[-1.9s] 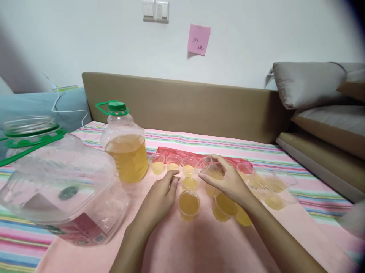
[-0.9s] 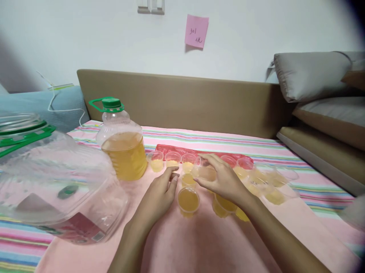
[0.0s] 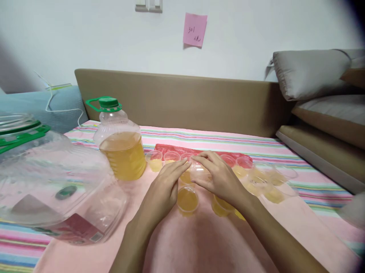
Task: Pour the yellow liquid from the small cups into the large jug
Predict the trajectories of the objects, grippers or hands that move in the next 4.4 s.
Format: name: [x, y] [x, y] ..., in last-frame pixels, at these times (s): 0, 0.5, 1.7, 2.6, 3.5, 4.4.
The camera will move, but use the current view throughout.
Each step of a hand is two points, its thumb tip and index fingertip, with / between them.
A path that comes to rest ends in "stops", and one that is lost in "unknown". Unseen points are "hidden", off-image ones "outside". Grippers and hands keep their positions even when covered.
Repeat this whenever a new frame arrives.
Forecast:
small clear plastic cup: [199, 171] [197, 169] [197, 162] stops
left hand: [176, 177]/[193, 164] [186, 181]/[190, 159] [186, 177]/[184, 155] [187, 176]/[182, 152] [189, 177]/[184, 154] [187, 177]/[184, 155]
right hand: [195, 176]/[189, 160] [190, 177]/[188, 162] [201, 164]/[200, 151] [198, 165]/[197, 146] [199, 166]/[201, 140] [200, 165]/[203, 136]

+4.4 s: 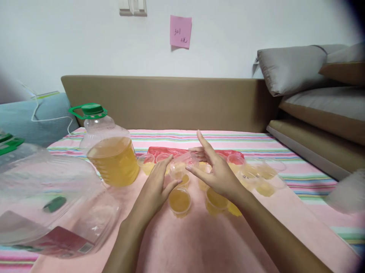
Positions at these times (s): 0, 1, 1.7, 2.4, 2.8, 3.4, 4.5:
left hand: [179, 179]/[175, 157] [181, 178]/[177, 158] [180, 178]/[177, 158] [181, 179]/[177, 158] [181, 178]/[177, 157] [180, 177]/[175, 153] [171, 168]/[163, 145]
right hand: [189, 166]/[190, 137] [188, 167]/[191, 135] [189, 163]/[187, 143] [186, 167]/[186, 145] [188, 166]/[191, 136] [190, 163]/[190, 137] [187, 166]/[188, 144]

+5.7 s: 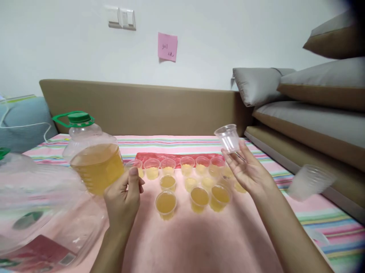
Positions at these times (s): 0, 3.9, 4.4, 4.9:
small clear plastic cup: [228, 139] [297, 160] [288, 164] [286, 162]
left hand: [136, 171]/[141, 189] [137, 175]/[140, 188] [134, 175]/[138, 188] [122, 175]/[125, 190]
right hand: [237, 140]/[237, 144] [281, 164]/[320, 154] [273, 167]/[310, 157] [198, 151]/[196, 145]

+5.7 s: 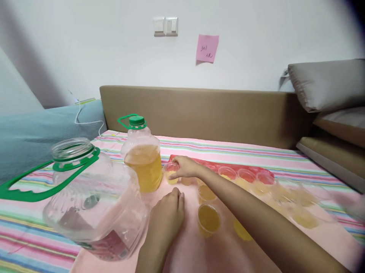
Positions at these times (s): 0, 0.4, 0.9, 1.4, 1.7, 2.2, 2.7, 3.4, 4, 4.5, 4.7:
small clear plastic cup: [172, 173] [185, 148] [271, 155] [270, 181] [262, 182] [259, 184] [256, 186] [251, 185] [250, 179] [254, 177] [264, 177]
left hand: [180, 194]/[181, 204] [181, 187]/[179, 198] [187, 183]/[181, 195] [190, 185]/[184, 197] [190, 186]/[183, 198] [190, 186]/[184, 198] [192, 188]/[186, 199] [194, 189]/[188, 200] [193, 188]/[188, 199] [246, 194]/[243, 163] [250, 189]/[249, 169]
right hand: [169, 180]/[172, 167] [179, 152]/[187, 139] [273, 149]/[264, 135] [265, 183]/[259, 162] [256, 188]/[249, 165] [252, 195]/[243, 169] [252, 196]/[241, 174] [251, 197]/[231, 173] [244, 192]/[237, 174] [251, 184]/[242, 165] [253, 185]/[251, 168]

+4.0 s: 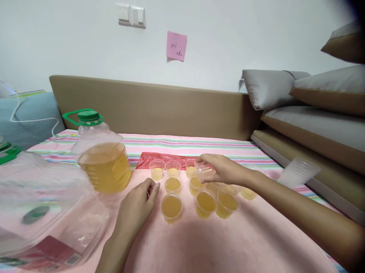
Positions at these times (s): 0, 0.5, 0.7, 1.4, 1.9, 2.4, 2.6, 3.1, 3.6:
small clear plastic cup: [205, 170] [209, 167] [218, 166] [220, 164] stops
left hand: [157, 185]/[152, 196] [201, 183]/[199, 156] [205, 178]/[204, 161] [198, 178]/[197, 162] [198, 178]/[197, 160] [197, 177]/[196, 160] [197, 178]/[196, 160] [197, 179]/[197, 161] [198, 177]/[197, 157]
right hand: [202, 181]/[197, 166] [205, 174]/[199, 158] [205, 174]/[205, 160] [205, 166]/[216, 134] [207, 164]/[205, 150] [207, 167]/[204, 154] [206, 167]/[204, 151] [206, 168]/[204, 156] [208, 165]/[205, 154]

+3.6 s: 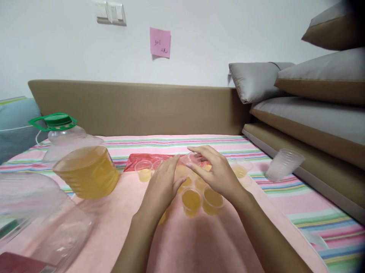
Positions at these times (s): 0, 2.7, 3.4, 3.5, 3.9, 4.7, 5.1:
small clear plastic cup: [190, 162] hidden hidden hidden [285, 162] stops
small clear plastic cup: [144, 171] [144, 171] [143, 174] [141, 171] [141, 158] [209, 166] [224, 173]
left hand: [183, 176]/[180, 156] [148, 179]/[148, 192] [137, 192]/[140, 197] [136, 191]/[138, 197] [142, 175]/[128, 165] [173, 174]/[169, 158] [155, 167]/[153, 178]
right hand: [189, 164]/[186, 153] [195, 161]/[194, 156] [142, 182]/[138, 165] [136, 176]/[137, 158] [134, 162]/[143, 138] [205, 166]/[207, 148] [222, 173]/[224, 157]

